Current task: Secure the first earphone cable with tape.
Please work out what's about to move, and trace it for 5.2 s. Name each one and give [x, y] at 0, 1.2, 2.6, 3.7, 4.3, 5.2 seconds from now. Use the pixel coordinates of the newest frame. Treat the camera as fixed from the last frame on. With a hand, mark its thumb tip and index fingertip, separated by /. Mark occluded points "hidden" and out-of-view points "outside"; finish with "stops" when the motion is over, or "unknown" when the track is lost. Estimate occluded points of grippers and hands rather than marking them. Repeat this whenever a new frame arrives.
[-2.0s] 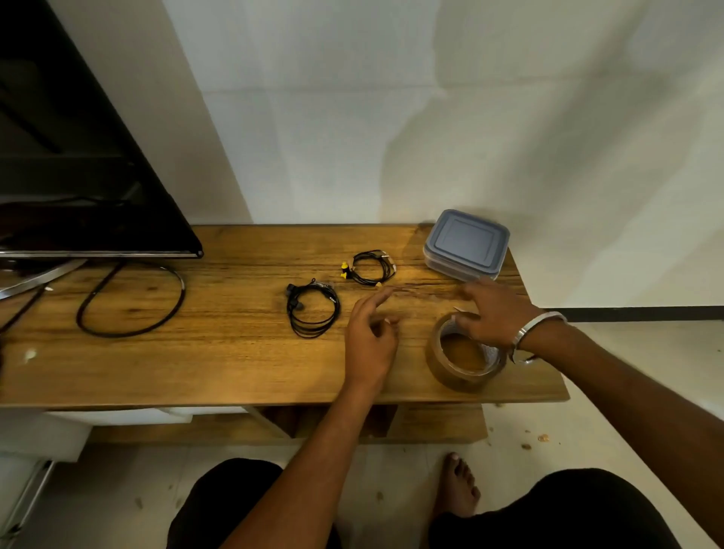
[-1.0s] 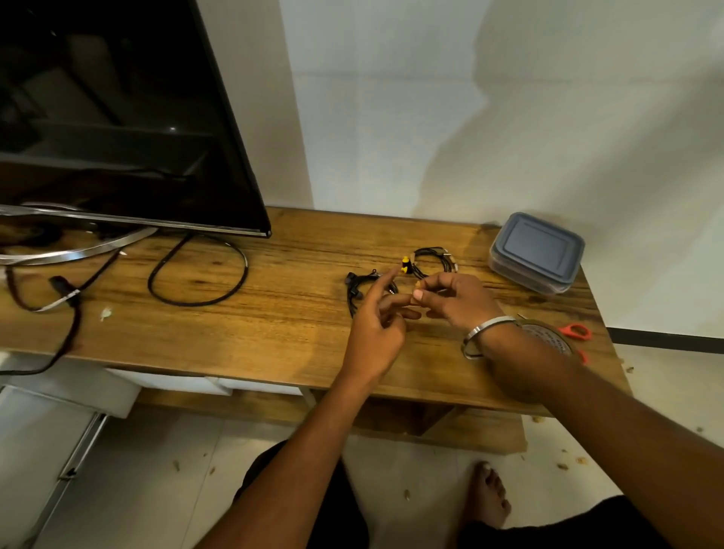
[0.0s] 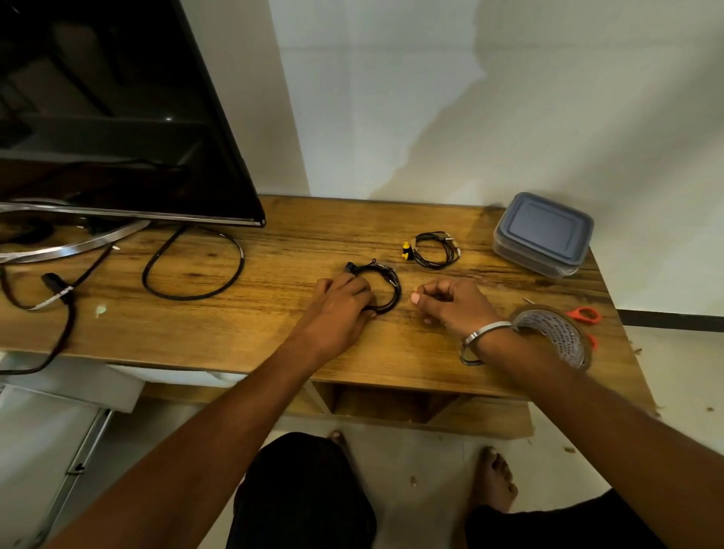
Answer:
coiled black earphones: [374, 288] [381, 286] [391, 291] [398, 300] [399, 306] [392, 305]
small piece of brown tape: [408, 299] [394, 279] [400, 283] [401, 286] [401, 294] [399, 284]
left hand: [377, 307]/[379, 296] [387, 280]/[403, 278] [396, 288]/[398, 281] [396, 293]/[396, 278] [391, 298]/[396, 295] [392, 293]/[397, 292]
right hand: [412, 295]/[410, 295] [396, 280]/[395, 278] [401, 281]/[420, 276] [403, 286]/[397, 287] [402, 290]/[398, 299] [401, 284]/[397, 278]

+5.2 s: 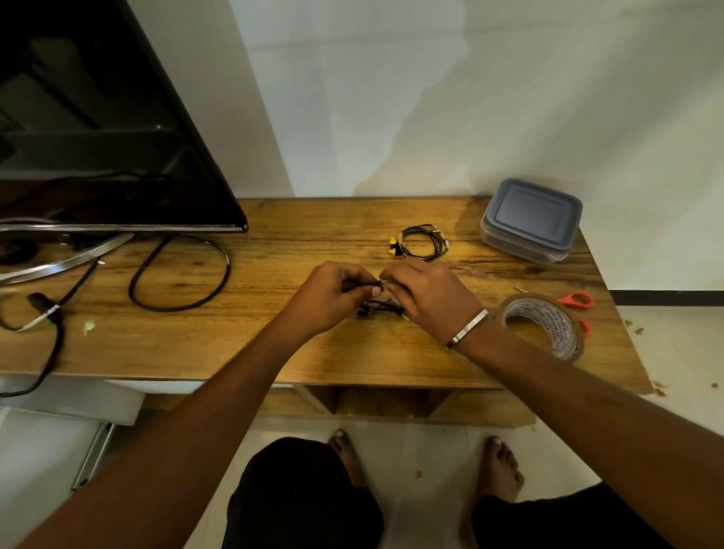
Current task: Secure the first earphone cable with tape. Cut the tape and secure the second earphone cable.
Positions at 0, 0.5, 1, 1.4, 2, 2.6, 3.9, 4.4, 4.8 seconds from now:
coiled black earphones: [380, 302] [386, 296] [352, 292] [341, 292] [327, 293] stops
roll of brown tape: [539, 329] [539, 329] [539, 329] [539, 329] [539, 329] [546, 332] [562, 327] [570, 330] [573, 334]
small piece of brown tape: [382, 282] [387, 267] [366, 267] [353, 269] [361, 270] [370, 271] stops
left hand: [379, 290]/[383, 290] [377, 286]/[378, 285] [332, 273]/[338, 271] [325, 272]/[321, 260] [408, 269]/[409, 251] [481, 311]/[474, 307] [517, 283]/[524, 278] [535, 279]/[520, 248] [559, 304]/[564, 292]
right hand: [386, 281]/[383, 275] [391, 261]/[387, 260] [372, 265]/[372, 266] [355, 269]/[357, 261] [471, 260]/[457, 255] [538, 310]/[542, 299] [547, 270]/[520, 273] [534, 270]/[530, 269] [547, 269]/[539, 269]

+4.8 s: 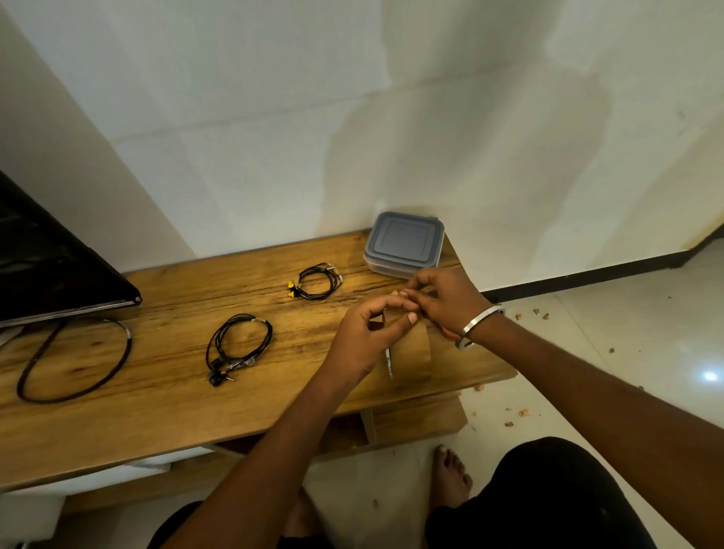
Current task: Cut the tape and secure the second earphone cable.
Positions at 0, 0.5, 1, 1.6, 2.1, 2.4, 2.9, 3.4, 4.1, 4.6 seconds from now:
orange-handled scissors: [448, 333] [448, 333] [448, 333] [439, 317] [440, 313] [448, 303] [454, 321] [456, 314] [445, 310] [434, 305]
left hand: [414, 318]/[416, 306] [413, 323]/[415, 308] [414, 320]/[416, 299] [412, 318]/[414, 295] [404, 312]/[407, 292] [406, 312]/[409, 292] [408, 312]/[411, 288] [412, 317]/[416, 293] [414, 319]/[419, 294] [419, 323]/[423, 280]
right hand: [405, 289]/[402, 289] [409, 294]/[405, 295] [409, 289]/[406, 284] [441, 325]/[455, 301] [440, 322]/[460, 315] [449, 324]/[459, 328] [460, 347]/[467, 337] [465, 338]/[473, 326] [455, 328]/[464, 317] [446, 323]/[451, 312]

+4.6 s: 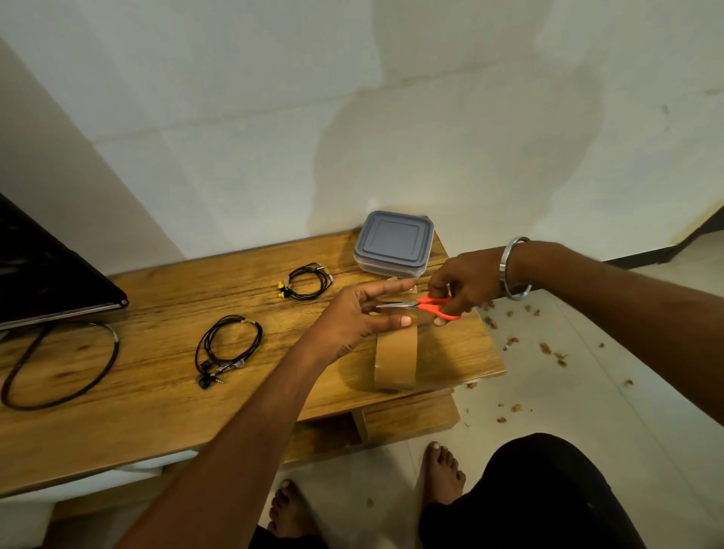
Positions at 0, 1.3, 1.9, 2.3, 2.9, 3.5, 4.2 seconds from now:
roll of brown tape: [396, 354] [394, 350] [392, 346] [417, 339] [408, 345] stops
orange-handled scissors: [421, 304] [433, 324] [429, 320] stops
small piece of brown tape: [399, 284] [386, 283] [367, 280] [311, 287] [312, 303] [309, 308] [337, 299]
left hand: [408, 323]/[412, 280] [406, 321]/[400, 272] [396, 318]/[382, 267] [332, 302]/[306, 258] [306, 338]/[292, 277] [303, 338]/[296, 282] [294, 274]/[285, 273]
right hand: [435, 322]/[440, 311] [451, 332]/[448, 307] [394, 319]/[387, 315] [417, 309]/[422, 307] [337, 293]/[339, 293] [318, 300]/[315, 301] [343, 292]/[345, 291]

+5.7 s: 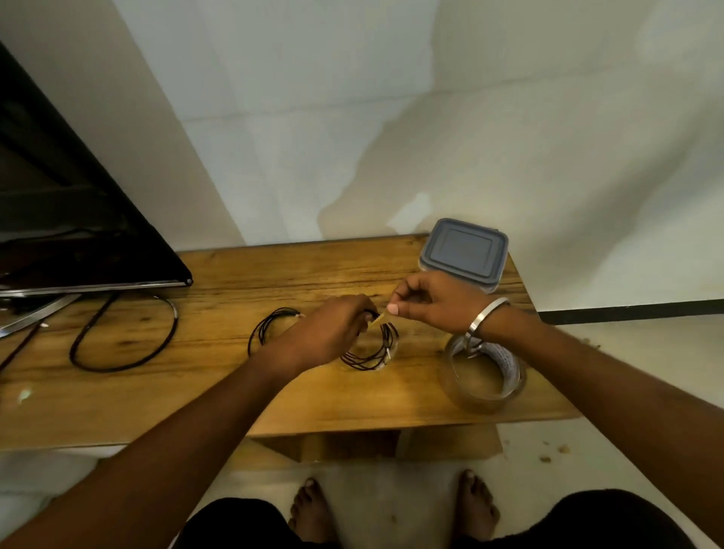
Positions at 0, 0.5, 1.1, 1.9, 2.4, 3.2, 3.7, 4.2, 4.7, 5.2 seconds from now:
coiled earphones with yellow earbuds: [370, 342] [375, 355] [376, 361] [371, 349] [372, 352] [374, 356] [376, 357] [376, 361] [376, 363] [377, 368]
small piece of brown tape: [380, 318] [379, 330] [380, 336] [378, 316] [388, 321] [382, 323] [381, 322] [378, 324] [377, 332] [379, 345]
left hand: [367, 311]/[376, 316] [374, 322]/[384, 326] [373, 328]/[386, 332] [372, 315]/[381, 325] [373, 320]/[379, 332] [375, 323]/[385, 331] [374, 323]/[384, 298] [376, 326]/[390, 303] [373, 328]/[390, 319] [375, 338]/[380, 340]
right hand: [384, 308]/[387, 307] [381, 320]/[387, 321] [385, 328]/[391, 322] [388, 316]/[393, 312] [381, 329]/[383, 317] [388, 330]/[378, 322] [389, 326]/[387, 316] [381, 333]/[385, 318] [382, 341]/[381, 316] [393, 350]/[389, 323]

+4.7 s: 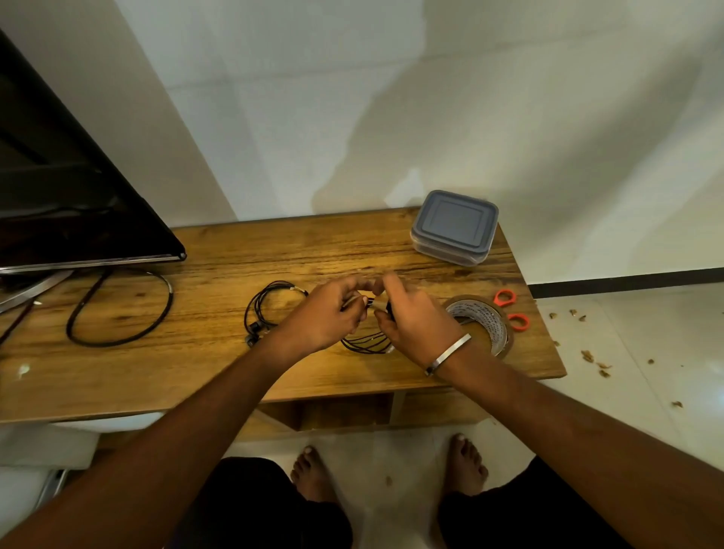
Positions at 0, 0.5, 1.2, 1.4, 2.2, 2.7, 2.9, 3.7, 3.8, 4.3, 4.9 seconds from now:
coiled earphones with yellow earbuds: [370, 328] [371, 333] [373, 334] [372, 333] [369, 339] [364, 342] [364, 342] [364, 336] [364, 336] [365, 332] [360, 330]
small piece of brown tape: [371, 299] [373, 312] [373, 311] [372, 311] [375, 319] [377, 322] [374, 312] [368, 311] stops
left hand: [367, 295]/[383, 287] [369, 305]/[374, 306] [366, 298]/[363, 313] [368, 301]/[373, 313] [368, 310]/[381, 308] [364, 323]/[373, 316] [363, 318]/[371, 320] [361, 312]/[366, 316] [361, 312]/[364, 317] [360, 310]/[363, 312] [361, 308]/[369, 304]
right hand: [375, 308]/[374, 284] [386, 317]/[383, 291] [384, 314]/[382, 304] [385, 312]/[383, 303] [385, 318]/[387, 311] [377, 323]/[382, 310] [372, 319]/[391, 303] [377, 313]/[371, 306] [378, 312]/[373, 310] [378, 309]/[364, 300] [370, 317]/[365, 316]

